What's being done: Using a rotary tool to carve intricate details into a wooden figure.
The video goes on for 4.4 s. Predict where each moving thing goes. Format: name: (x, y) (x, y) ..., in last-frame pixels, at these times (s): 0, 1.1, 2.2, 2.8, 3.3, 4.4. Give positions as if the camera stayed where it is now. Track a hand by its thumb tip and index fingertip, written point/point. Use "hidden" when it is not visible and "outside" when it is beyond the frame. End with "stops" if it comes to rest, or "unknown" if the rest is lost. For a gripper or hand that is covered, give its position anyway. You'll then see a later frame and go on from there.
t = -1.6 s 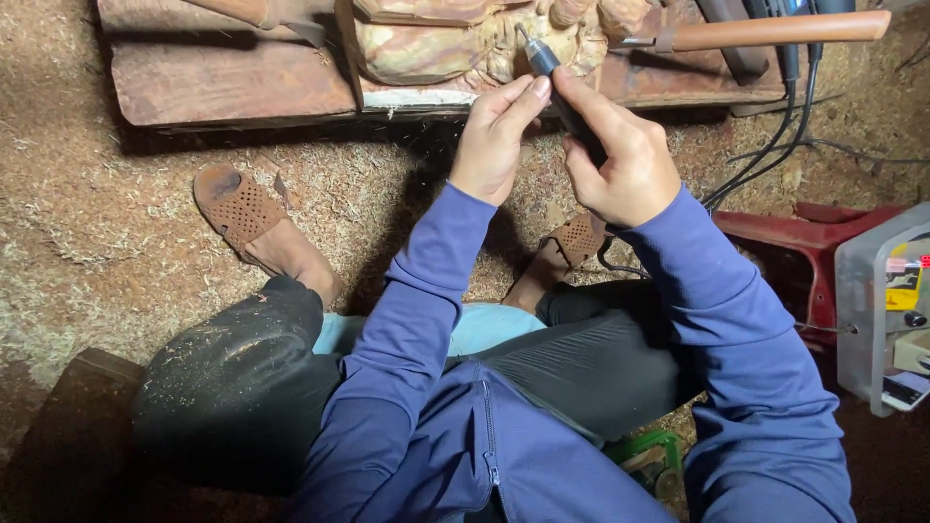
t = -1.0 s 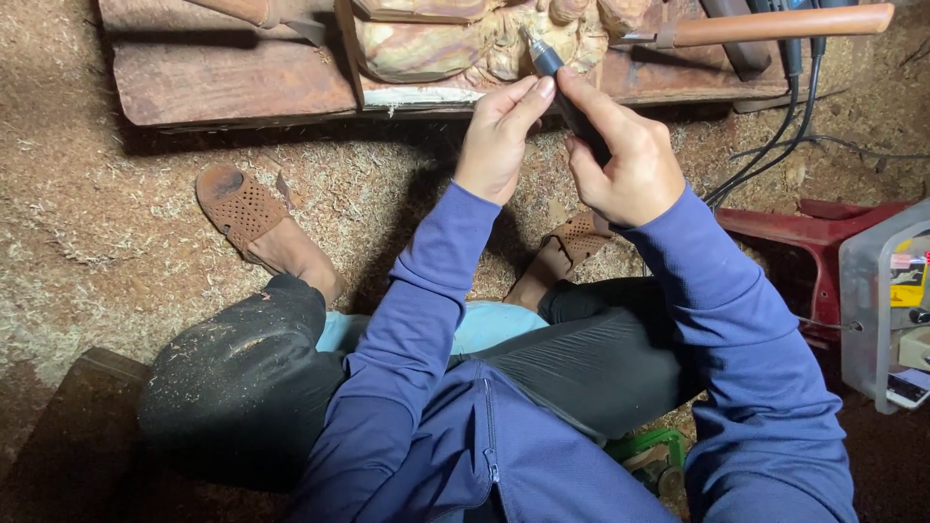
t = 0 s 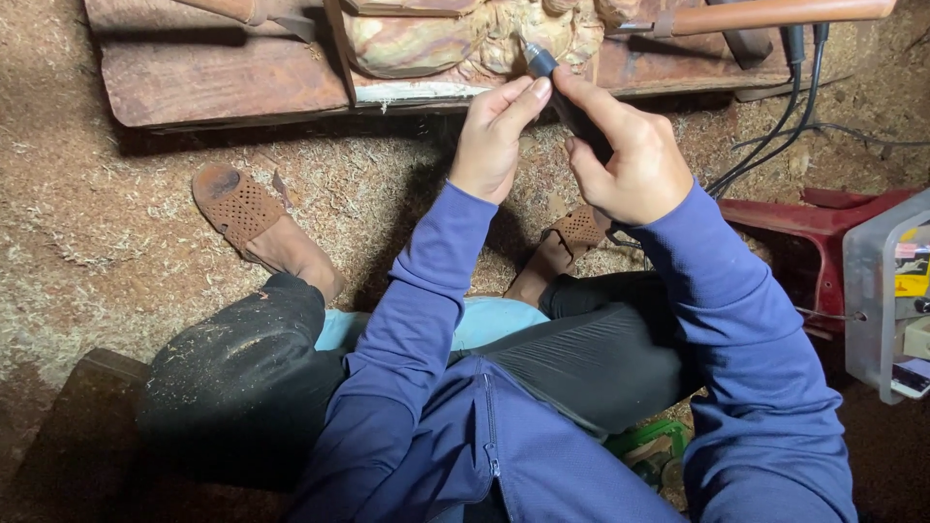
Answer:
right hand: (583, 144)/(561, 72) (579, 144)/(563, 72) (580, 140)/(567, 71) (579, 140)/(566, 68) (578, 137)/(566, 67) (557, 136)/(565, 68)

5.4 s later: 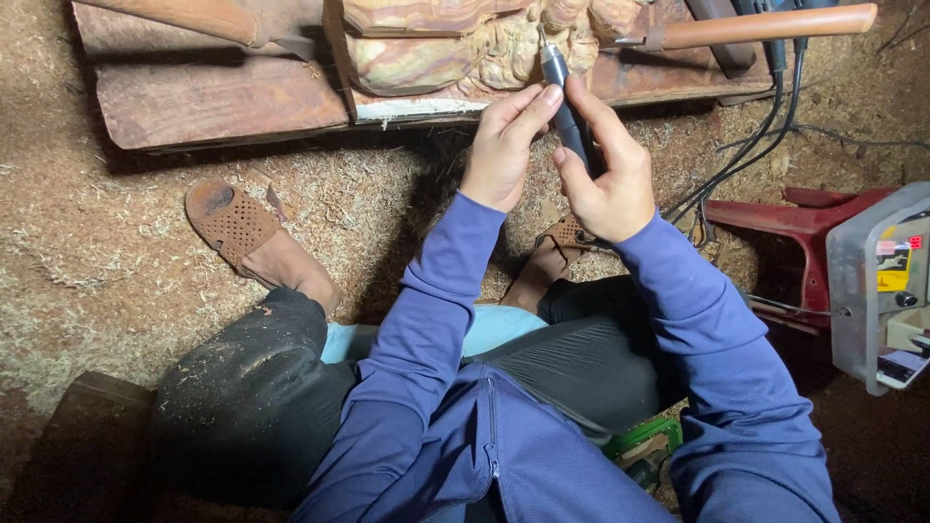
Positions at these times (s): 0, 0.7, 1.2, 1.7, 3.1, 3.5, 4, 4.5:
dark pen-style rotary carving tool: (568, 122) (566, 133) (599, 148) (590, 130) (544, 148) (551, 145) (527, 146) (523, 147)
left hand: (557, 93)/(575, 91) (551, 105)/(568, 89) (594, 120)/(593, 143) (587, 95)/(584, 126) (536, 113)/(557, 95) (547, 115)/(563, 97) (521, 115)/(540, 108) (518, 115)/(541, 106)
right hand: (562, 149)/(574, 84) (565, 163)/(569, 96) (590, 168)/(610, 114) (579, 149)/(603, 92) (534, 173)/(553, 116) (538, 171)/(562, 114) (521, 176)/(534, 118) (517, 177)/(534, 118)

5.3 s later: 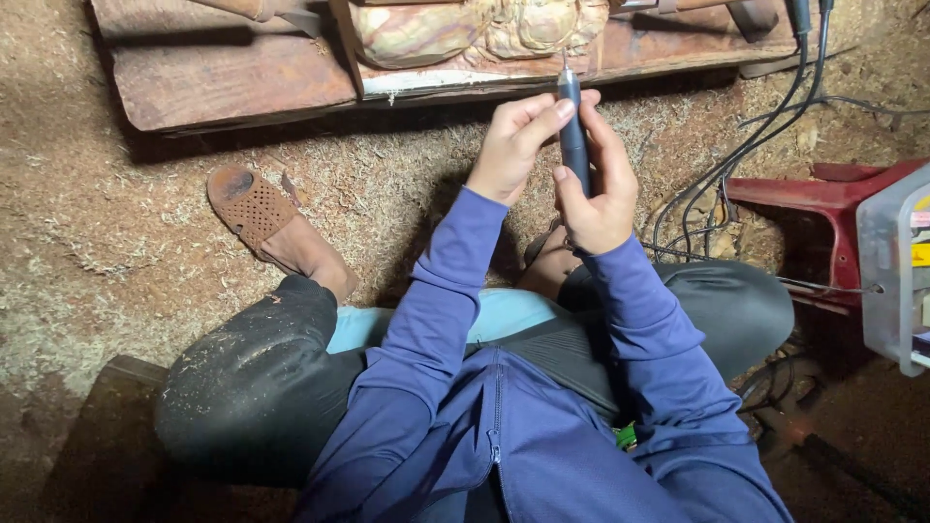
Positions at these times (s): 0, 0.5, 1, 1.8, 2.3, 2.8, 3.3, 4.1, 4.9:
dark pen-style rotary carving tool: (573, 138) (595, 151) (537, 178) (643, 103) (648, 79) (648, 82) (656, 83) (649, 81) (596, 113)
left hand: (572, 107)/(592, 105) (607, 132)/(609, 134) (536, 151)/(542, 144) (635, 68)/(614, 62) (637, 45)/(633, 38) (643, 50)/(639, 49) (650, 50)/(649, 49) (629, 54)/(639, 58) (574, 87)/(577, 95)
right hand: (562, 165)/(589, 109) (582, 176)/(629, 125) (533, 210)/(567, 153) (645, 132)/(646, 69) (651, 103)/(650, 42) (653, 102)/(650, 43) (660, 100)/(657, 45) (661, 101)/(653, 42) (600, 133)/(610, 70)

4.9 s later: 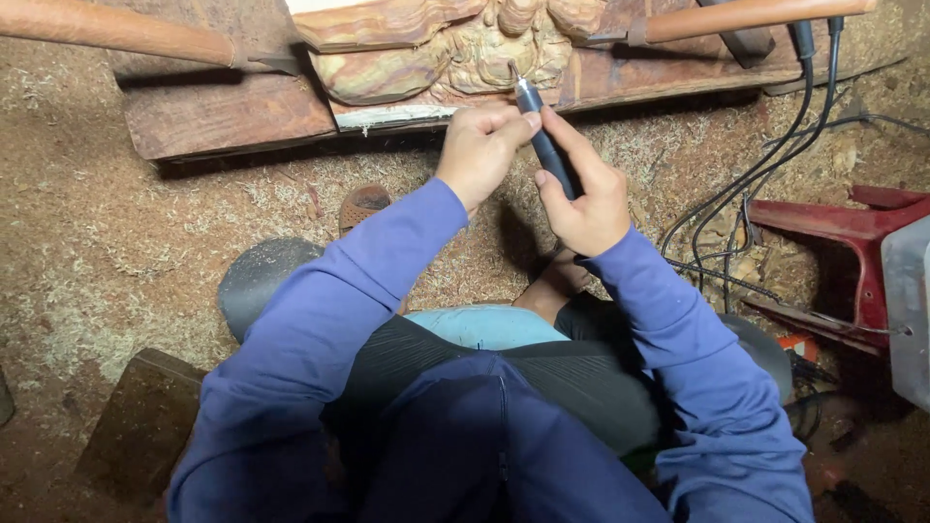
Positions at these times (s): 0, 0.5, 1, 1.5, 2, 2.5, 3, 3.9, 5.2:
dark pen-style rotary carving tool: (548, 147) (551, 140) (554, 139) (531, 178) (515, 155) (517, 154) (541, 157) stops
left hand: (534, 118)/(538, 126) (541, 108)/(515, 148) (547, 106)/(527, 147) (529, 161)/(534, 168) (511, 137)/(519, 153) (515, 134)/(515, 142) (539, 141)/(535, 140) (541, 129)/(529, 151) (541, 126)/(539, 154)
right hand: (545, 168)/(545, 111) (543, 162)/(556, 106) (545, 161)/(562, 104) (524, 196)/(548, 151) (507, 174)/(528, 129) (508, 172)/(530, 128) (531, 175)/(558, 133) (535, 169)/(557, 123) (535, 168)/(555, 121)

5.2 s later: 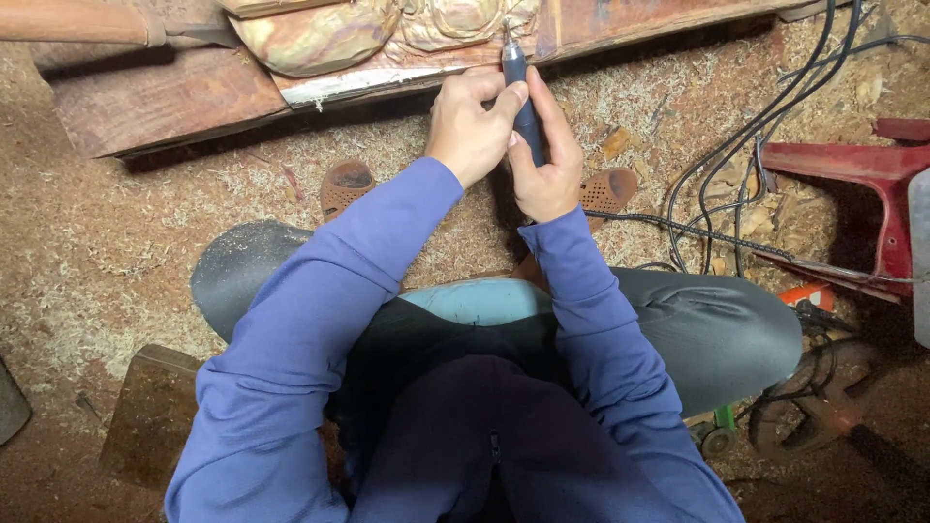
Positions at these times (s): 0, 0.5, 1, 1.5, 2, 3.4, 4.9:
left hand: (519, 85)/(520, 118) (523, 86)/(514, 119) (522, 86)/(495, 115) (526, 84)/(503, 116) (530, 84)/(498, 115) (524, 90)/(511, 120) (520, 97)/(505, 127)

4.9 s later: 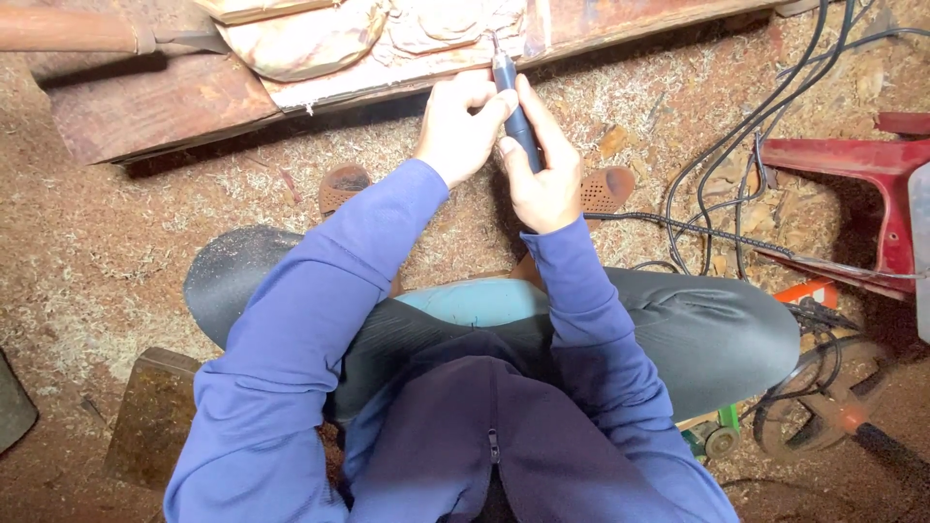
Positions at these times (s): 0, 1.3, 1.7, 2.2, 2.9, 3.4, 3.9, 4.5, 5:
dark pen-style rotary carving tool: (517, 121) (521, 123) (522, 123) (522, 124) (548, 137) (540, 124) stops
left hand: (509, 96)/(495, 126) (515, 97)/(504, 132) (514, 101)/(522, 113) (515, 98)/(518, 123) (537, 113)/(549, 110) (528, 94)/(534, 98) stops
right hand: (513, 140)/(523, 84) (513, 141)/(526, 86) (515, 141)/(527, 89) (512, 139)/(528, 86) (538, 162)/(554, 104) (537, 149)/(525, 93) (540, 145)/(530, 92) (544, 144)/(538, 89) (538, 142)/(531, 93)

